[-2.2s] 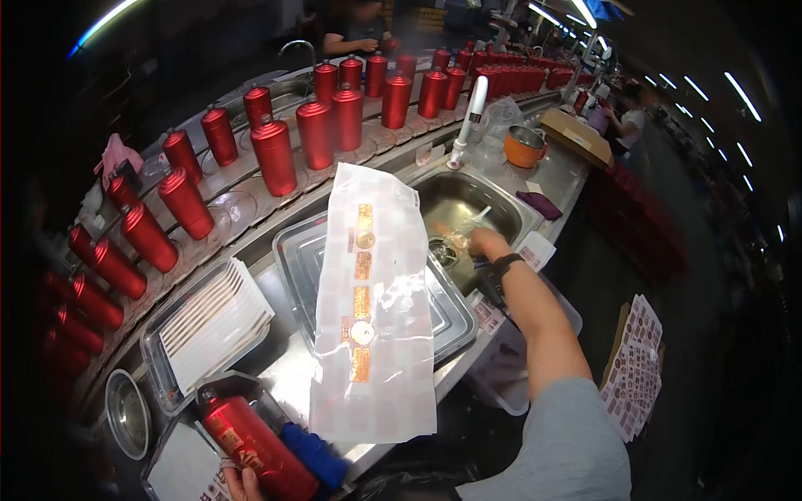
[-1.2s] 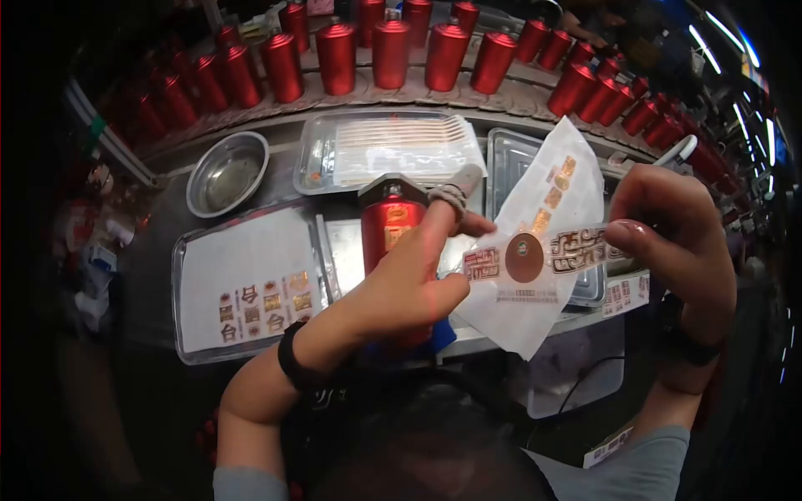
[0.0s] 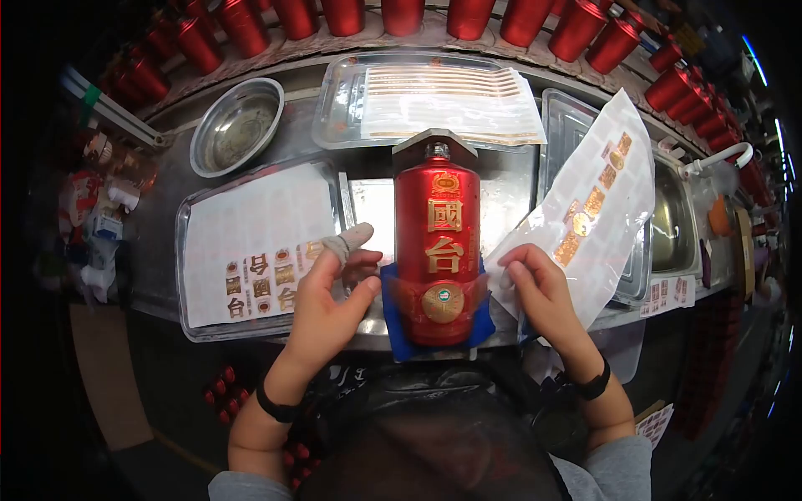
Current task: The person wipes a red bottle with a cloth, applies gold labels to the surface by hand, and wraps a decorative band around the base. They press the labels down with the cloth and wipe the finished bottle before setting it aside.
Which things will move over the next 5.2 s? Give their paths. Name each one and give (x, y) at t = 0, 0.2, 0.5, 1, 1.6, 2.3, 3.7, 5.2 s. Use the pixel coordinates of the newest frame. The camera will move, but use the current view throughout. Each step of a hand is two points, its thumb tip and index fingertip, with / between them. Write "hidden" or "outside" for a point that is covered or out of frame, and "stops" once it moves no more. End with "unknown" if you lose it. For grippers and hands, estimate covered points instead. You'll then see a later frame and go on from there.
left hand: (380, 286)/(363, 231) (418, 318)/(377, 226) (431, 330)/(384, 230) (429, 314)/(385, 226) (431, 301)/(387, 220) (433, 297)/(391, 221) (436, 301)/(393, 222) (437, 300)/(390, 231)
right hand: (503, 270)/(506, 263) (482, 298)/(494, 263) (458, 317)/(479, 269) (472, 291)/(477, 262) (462, 295)/(480, 259) (454, 295)/(480, 255) (453, 293)/(478, 258) (448, 307)/(483, 266)

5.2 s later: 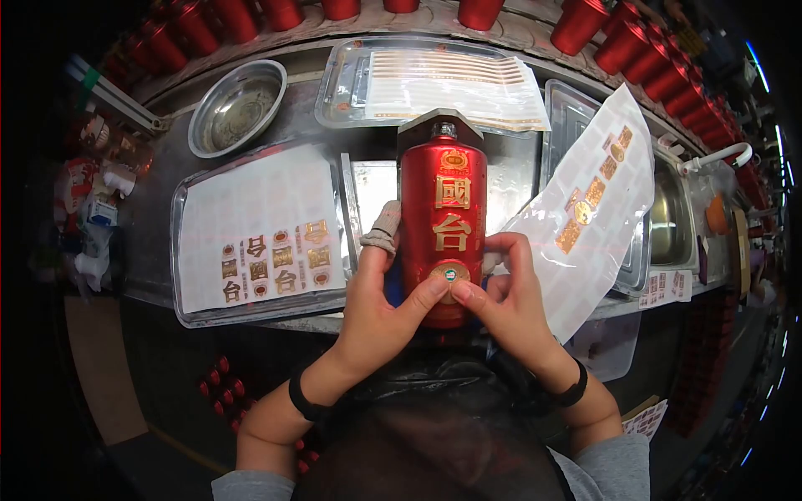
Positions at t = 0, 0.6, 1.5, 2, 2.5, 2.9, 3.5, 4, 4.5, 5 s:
small dark blue squeegee: hidden hidden hidden hidden hidden hidden (468, 275) (510, 260) (458, 337) (404, 343)
left hand: (444, 279)/(395, 208) (443, 275)/(398, 205) (436, 309)/(393, 224) (440, 309)/(394, 223) (410, 299)/(394, 231) (423, 310)/(393, 229) (432, 314)/(392, 231) (433, 316)/(392, 233) (417, 316)/(387, 235) (388, 331)/(367, 260)
right hand: (454, 287)/(488, 247) (463, 272)/(485, 246) (468, 304)/(483, 281) (465, 306)/(483, 280) (484, 302)/(486, 282) (482, 297)/(489, 282) (469, 279)/(474, 250) (491, 272)/(494, 253) (469, 366)/(452, 360) (417, 372)/(386, 367)

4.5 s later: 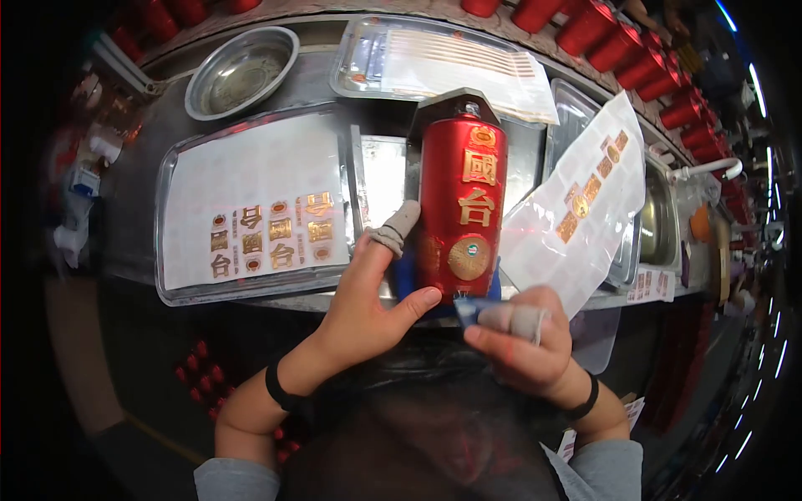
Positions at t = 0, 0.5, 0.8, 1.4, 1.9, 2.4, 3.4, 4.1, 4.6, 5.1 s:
gold decal band with round medallion: (469, 257) (470, 255) (470, 256) (472, 257) (472, 257) (472, 257) (472, 257) (471, 257) (515, 251) (487, 255)
small dark blue squeegee: (479, 313) (421, 320) (489, 309) (529, 307) (519, 307) (514, 305) (457, 275) (529, 309) (482, 375) (506, 310)
left hand: (433, 292)/(405, 206) (402, 308)/(382, 231) (415, 311)/(407, 242) (461, 317)/(483, 292) (425, 332)/(437, 298) (449, 276)/(458, 242) (402, 303)/(410, 248) (443, 309)/(431, 210) (469, 304)/(471, 196) (471, 261)/(424, 175)
right hand: (486, 345)/(476, 336) (431, 351)/(404, 345) (474, 312)/(491, 293) (526, 296)/(541, 288) (513, 296)/(529, 285) (506, 301)/(525, 289) (458, 323)/(444, 311) (519, 303)/(536, 278) (474, 368)/(450, 356) (496, 255)/(500, 265)

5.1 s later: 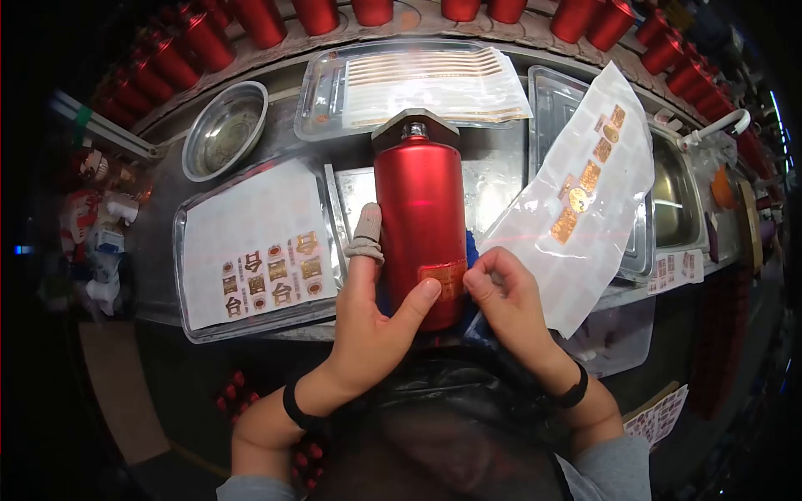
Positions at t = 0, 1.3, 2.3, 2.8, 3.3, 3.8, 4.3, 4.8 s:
gold decal band with round medallion: (446, 279) (445, 280) (432, 283) (435, 283) (430, 283) (440, 283) (445, 280) (451, 279)
left hand: (428, 287)/(374, 209) (436, 327)/(375, 220) (412, 282)/(373, 211) unknown
right hand: (463, 275)/(473, 284) (471, 271)/(474, 278) (443, 279)/(474, 273) (443, 276)/(473, 273) (446, 277)/(470, 273) (465, 270)/(475, 268) (462, 279)/(475, 275) (461, 280)/(476, 276)

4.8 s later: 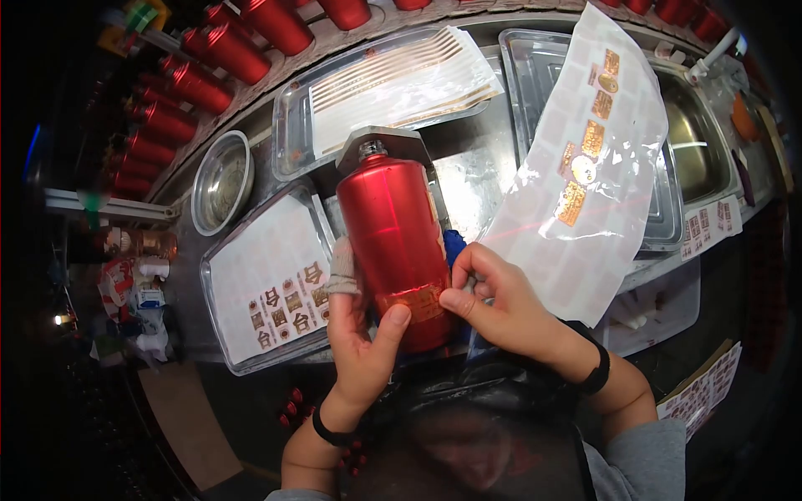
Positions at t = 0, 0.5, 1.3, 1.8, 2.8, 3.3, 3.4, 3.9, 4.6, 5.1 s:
red bottle with gold characters: (395, 248) (395, 250) (394, 253) (391, 253) (373, 258) (371, 257) (372, 259) (379, 263) (380, 253) (394, 253)
gold decal band with round medallion: (424, 302) (421, 302) (423, 303) (415, 299) (396, 303) (402, 317) (394, 317) (400, 307) (412, 306) (430, 302)
small dark blue squeegee: hidden hidden (472, 350) (451, 313) (379, 337) (445, 321) (421, 327) (352, 277) (424, 357) (465, 314)
right hand: (440, 298)/(462, 288) (440, 285)/(459, 286) (471, 353)/(475, 339) (442, 313)/(443, 289) (408, 352)/(362, 351) (434, 316)/(442, 297) (413, 322)/(416, 304) (380, 300)/(346, 289) (438, 358)/(405, 355) (446, 314)/(452, 300)

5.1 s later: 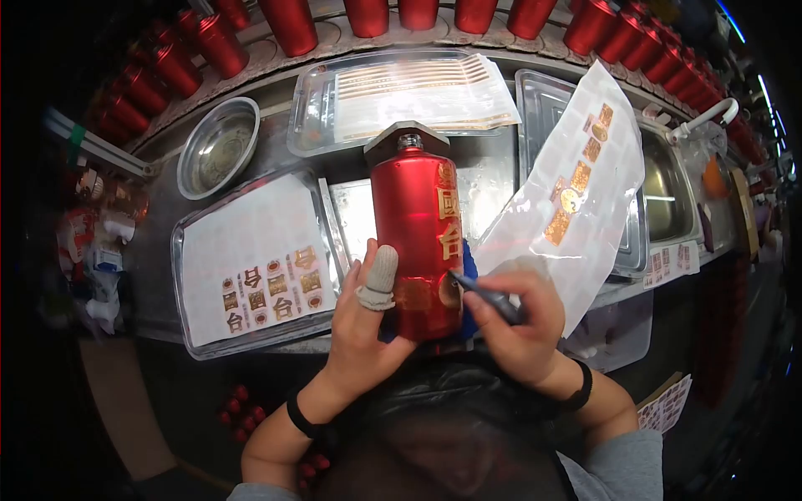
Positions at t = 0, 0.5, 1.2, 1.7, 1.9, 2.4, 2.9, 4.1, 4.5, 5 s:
gold decal band with round medallion: (446, 291) (451, 286) (448, 282) (446, 284) (447, 288) (449, 288) (450, 286) (418, 288) (407, 288) (421, 285)
small dark blue squeegee: (491, 298) (492, 310) (490, 312) (458, 325) (492, 303) (483, 338) (493, 308) (444, 306) stops
left hand: (416, 325)/(391, 252) (402, 334)/(428, 279) (415, 343)/(437, 300) (405, 334)/(418, 281) (405, 334)/(418, 280) (402, 324)/(425, 288) (404, 327)/(423, 293) (401, 334)/(389, 284) (403, 338)/(374, 282) (409, 340)/(390, 279)
right hand: (470, 299)/(482, 283) (473, 310)/(487, 298) (472, 313)/(482, 303) (454, 325)/(453, 316) (470, 307)/(481, 291) (468, 336)/(476, 326) (475, 315)/(491, 302) (432, 303)/(430, 285) (405, 288)/(385, 269) (426, 317)/(416, 297)

